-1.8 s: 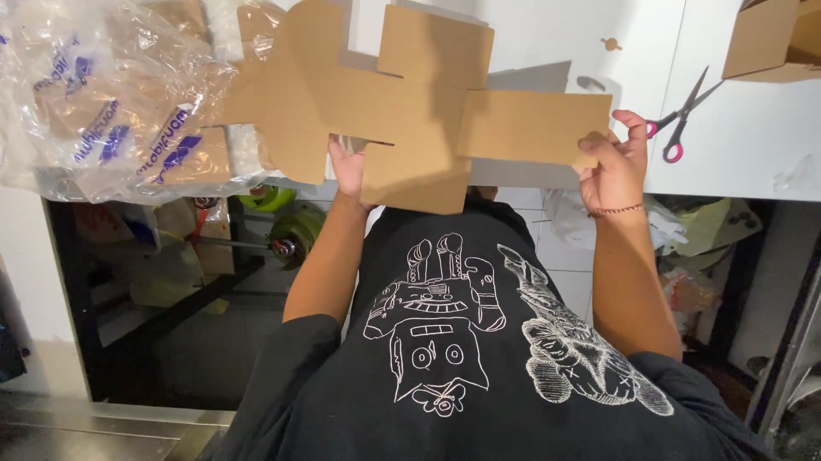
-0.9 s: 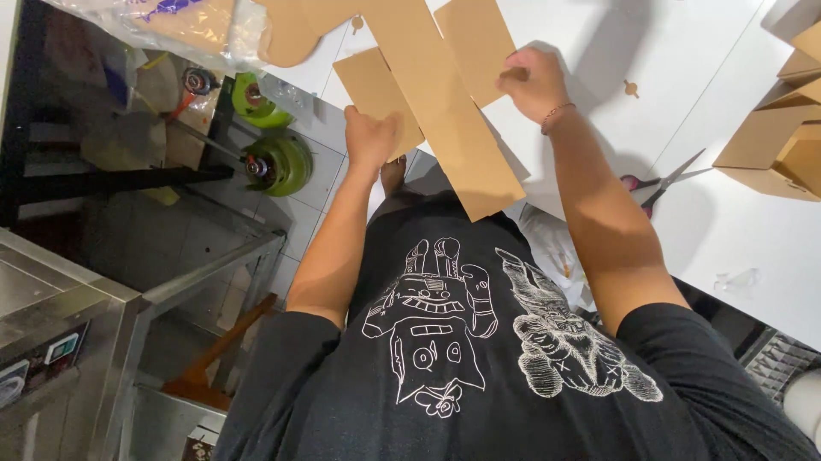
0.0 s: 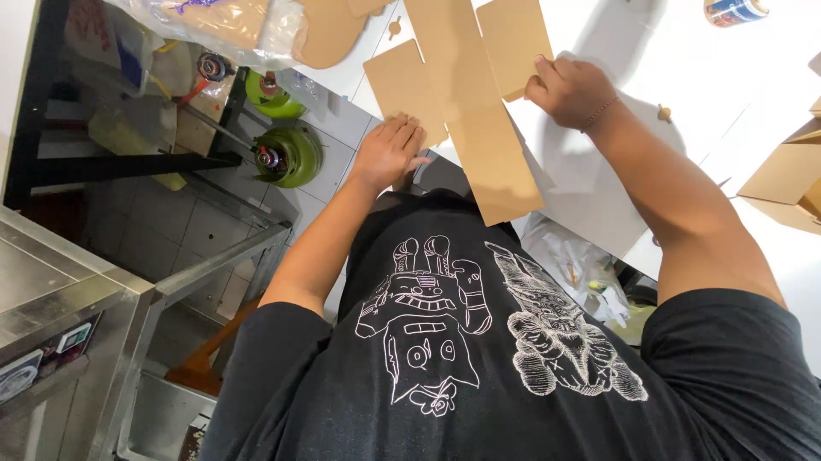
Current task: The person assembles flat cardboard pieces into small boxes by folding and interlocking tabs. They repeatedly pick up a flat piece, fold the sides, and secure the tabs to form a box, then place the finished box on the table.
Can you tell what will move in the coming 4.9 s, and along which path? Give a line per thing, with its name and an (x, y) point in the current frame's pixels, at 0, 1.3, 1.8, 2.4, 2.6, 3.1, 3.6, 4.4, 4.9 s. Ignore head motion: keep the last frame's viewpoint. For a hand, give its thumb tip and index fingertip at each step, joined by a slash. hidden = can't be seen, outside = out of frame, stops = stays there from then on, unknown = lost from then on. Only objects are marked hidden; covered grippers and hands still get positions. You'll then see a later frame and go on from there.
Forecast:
brown cardboard box blank: (455, 70) (464, 66) (470, 63) (466, 59) (469, 50) (468, 46) (469, 46) (465, 42) (468, 37)
left hand: (427, 150)/(419, 132) (456, 103)/(494, 91) (458, 96)/(494, 89) (449, 102)/(486, 99) (458, 116)/(455, 92) (467, 102)/(437, 68) (469, 106)/(441, 70) (463, 107)/(451, 68) (453, 103)/(449, 93)
right hand: (539, 76)/(546, 88) (506, 91)/(497, 85) (542, 110)/(503, 92) (527, 98)/(502, 82) (507, 89)/(513, 92) (495, 87)/(497, 83) (493, 74)/(513, 74) (472, 98)/(485, 60) (514, 98)/(501, 106)

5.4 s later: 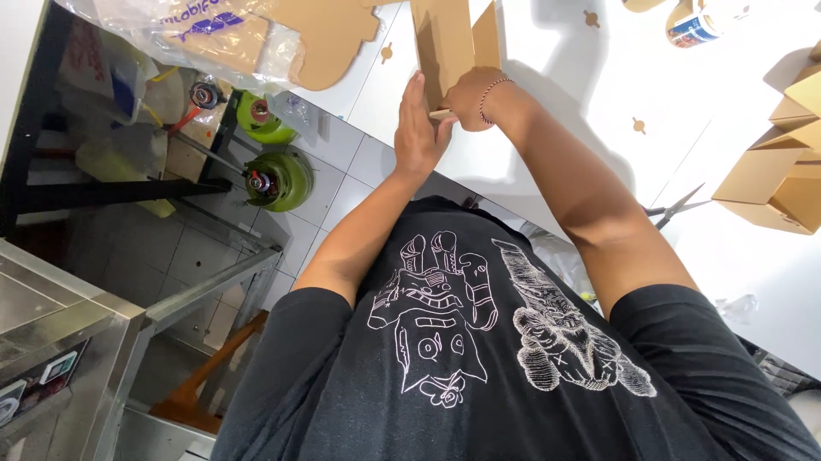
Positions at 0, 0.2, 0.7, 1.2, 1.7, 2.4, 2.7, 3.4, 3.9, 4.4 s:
brown cardboard box blank: (454, 54) (456, 49) (461, 71) (465, 96) (469, 95) (471, 144) (482, 175) (667, 264) (806, 272) outside
left hand: (453, 114)/(419, 78) (446, 115)/(427, 84) (442, 138)/(431, 131) (451, 137)/(432, 77) (439, 120)/(439, 71) (437, 124)/(434, 125) (458, 132)/(458, 133) (614, 283)/(652, 215) (754, 270)/(764, 234) (675, 231)/(683, 209)
right hand: (480, 109)/(457, 120) (453, 117)/(465, 121) (493, 84)/(547, 47) (480, 156)/(492, 99) (497, 121)/(498, 79) (488, 145)/(483, 138) (522, 147)/(517, 127) (713, 344)/(695, 280) (718, 274)/(799, 290) (760, 212)/outside

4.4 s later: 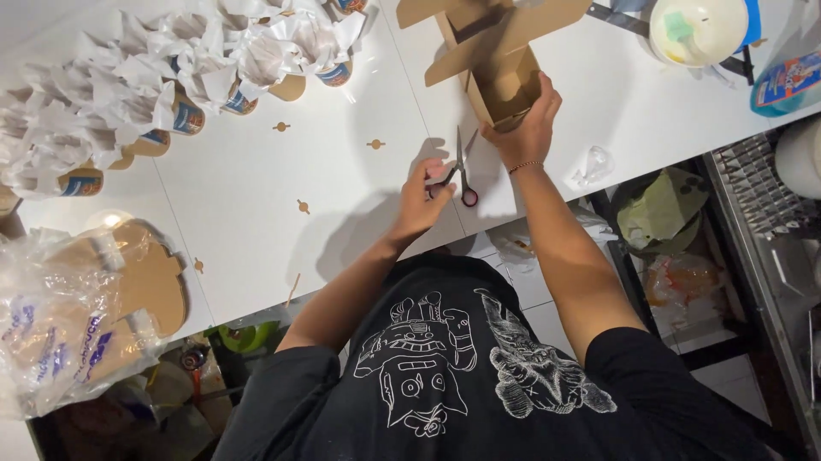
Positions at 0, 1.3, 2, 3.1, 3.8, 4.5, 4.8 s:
brown cardboard box blank: (504, 77) (537, 112) stops
brown cardboard box blank: hidden hidden (117, 306) (94, 313) (88, 312) (82, 318) (106, 299)
left hand: (451, 185)/(443, 165) (258, 281)/(244, 273) (184, 329)/(146, 315) (183, 330)/(152, 314) (152, 338)/(117, 329) (78, 329)/(68, 310) (135, 358)/(108, 323)
right hand: (479, 121)/(545, 74) (456, 196)/(515, 175) (135, 284)/(173, 254) (133, 291)/(161, 277) (129, 286)/(148, 280) (163, 291)/(164, 282) (181, 265)/(179, 255)

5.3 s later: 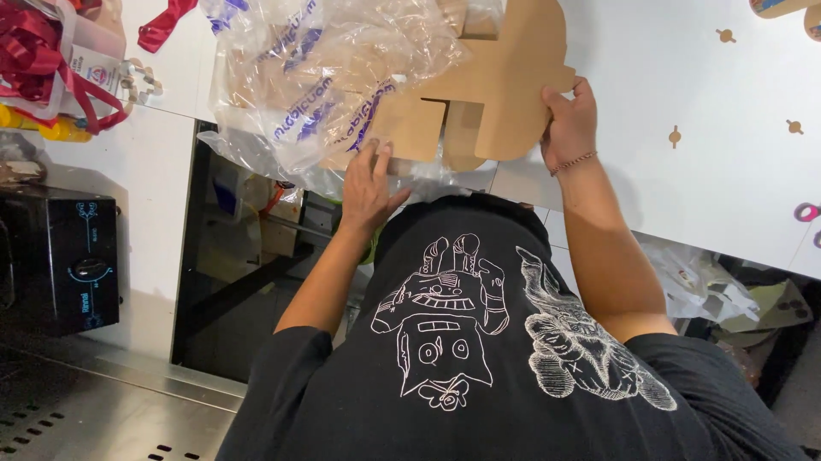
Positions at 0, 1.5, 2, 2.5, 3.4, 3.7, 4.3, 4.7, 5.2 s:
brown cardboard box blank: (410, 74) (674, 137) (639, 167) (594, 160) (601, 142) (609, 146) (592, 134) (594, 136) (605, 135)
left hand: (412, 182)/(389, 146) (571, 131)/(557, 150) (569, 218)/(571, 221) (539, 231)/(537, 219) (530, 159)/(512, 160) (552, 164)/(545, 140) (534, 169)/(543, 145) (565, 150)/(542, 156) (591, 147)/(601, 156)
right hand: (548, 90)/(556, 84) outside (797, 127)/(810, 93) (716, 67)/(737, 54) (657, 174)/(684, 180) (648, 176)/(675, 156) (643, 170)/(663, 161) (647, 162)/(652, 164) (620, 154)/(628, 160)

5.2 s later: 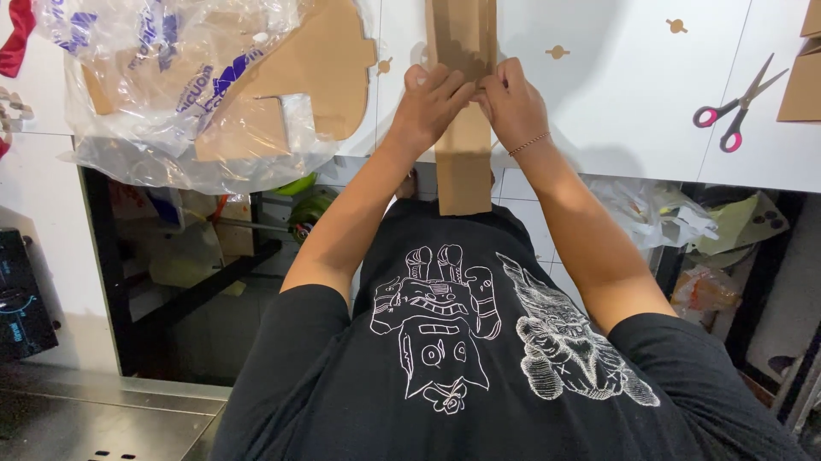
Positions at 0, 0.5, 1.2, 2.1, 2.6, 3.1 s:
brown cardboard box blank: (462, 70) (460, 75) (464, 71) (469, 36) (471, 40) (467, 59)
left hand: (451, 86)/(458, 94) (463, 86)/(461, 101) (454, 98)/(461, 99) (458, 103)/(448, 95) (486, 120)/(405, 75) (477, 119)/(409, 91)
right hand: (486, 88)/(492, 93) (516, 154)/(489, 132) (487, 132)/(491, 135) (479, 106)/(492, 86) (452, 110)/(466, 117) (443, 128)/(454, 134)

